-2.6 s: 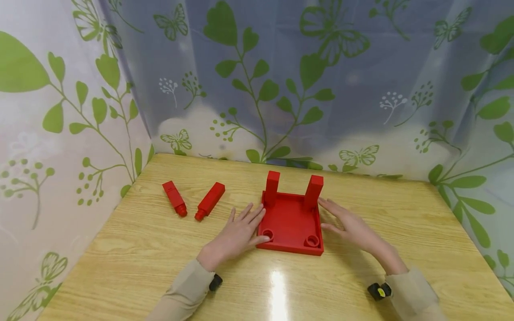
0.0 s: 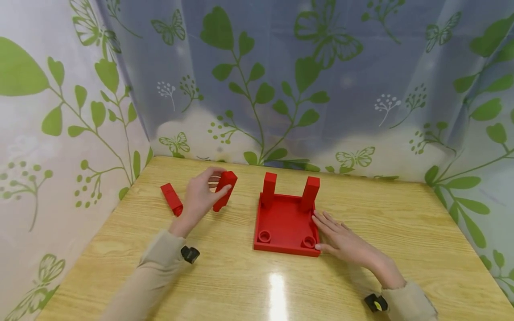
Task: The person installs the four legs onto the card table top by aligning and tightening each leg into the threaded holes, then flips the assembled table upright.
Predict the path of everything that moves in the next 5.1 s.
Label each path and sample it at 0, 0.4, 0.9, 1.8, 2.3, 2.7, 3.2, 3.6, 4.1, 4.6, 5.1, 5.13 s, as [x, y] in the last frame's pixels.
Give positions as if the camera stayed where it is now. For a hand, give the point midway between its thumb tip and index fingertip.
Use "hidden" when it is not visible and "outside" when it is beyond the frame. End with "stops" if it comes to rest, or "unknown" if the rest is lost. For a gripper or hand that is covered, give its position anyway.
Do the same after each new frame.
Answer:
red table leg: [225, 191] [244, 192] [287, 202] [316, 223] [316, 227] stops
left hand: [230, 179] [246, 180] [284, 190] [315, 210] [316, 214] [322, 217] [319, 218] stops

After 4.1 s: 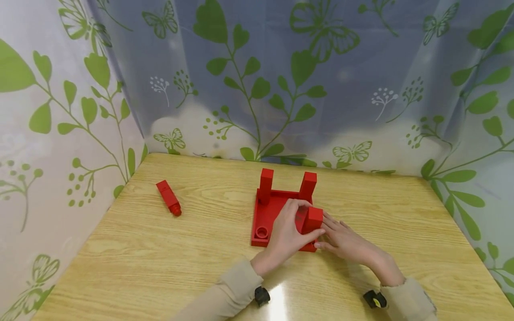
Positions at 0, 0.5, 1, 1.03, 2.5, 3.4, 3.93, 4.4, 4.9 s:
left hand: [315, 215] [311, 215] [315, 215] [315, 216] [313, 218] [313, 217] [311, 216] [287, 210] [245, 198]

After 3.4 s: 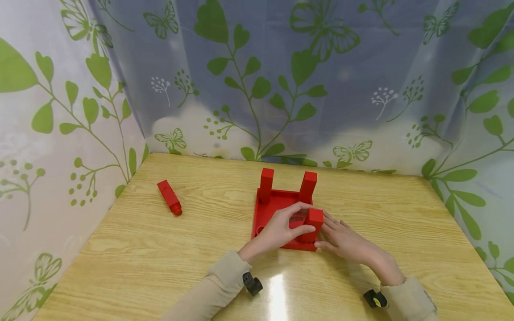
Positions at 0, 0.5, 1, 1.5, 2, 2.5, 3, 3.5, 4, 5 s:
red table leg: [169, 197] [169, 197] [169, 197] [169, 197] [169, 197] [169, 197] [170, 198] [172, 200] [175, 197] [196, 182]
left hand: [313, 217] [312, 216] [288, 209] [245, 197] [217, 191] [189, 185] [172, 181] [177, 183] [182, 186] [200, 170]

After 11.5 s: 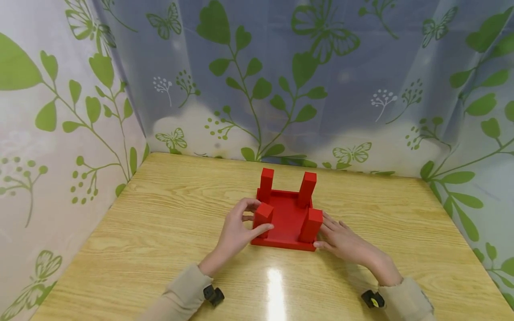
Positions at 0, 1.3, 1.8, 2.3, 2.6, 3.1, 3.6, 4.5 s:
red square table top with two attached legs: [284, 220] [284, 220] [284, 220] [284, 220] [284, 220] [285, 219] [288, 216] [287, 200]
red table leg: [311, 226] [311, 226] [311, 226] [311, 226] [311, 226] [311, 225] [316, 222] [316, 189]
red table leg: [263, 220] [263, 220] [263, 220] [263, 220] [263, 220] [263, 220] [265, 218] [258, 190]
left hand: [267, 212] [266, 212] [265, 210] [249, 198] [254, 202] [258, 208] [261, 203] [255, 192]
right hand: [310, 228] [309, 228] [309, 228] [316, 207] [314, 208] [311, 214] unknown

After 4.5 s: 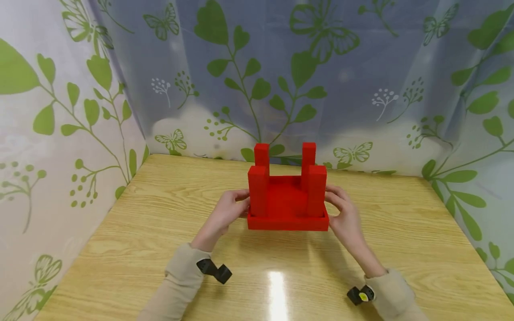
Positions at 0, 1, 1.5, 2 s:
red square table top with two attached legs: [288, 202] [302, 187] [297, 195] [294, 199]
red table leg: [316, 190] [330, 149] [321, 197] [311, 243]
red table leg: [258, 191] [274, 148] [270, 193] [266, 238]
left hand: [255, 193] [264, 186] [262, 184] [261, 190]
right hand: [313, 198] [329, 187] [329, 186] [324, 190]

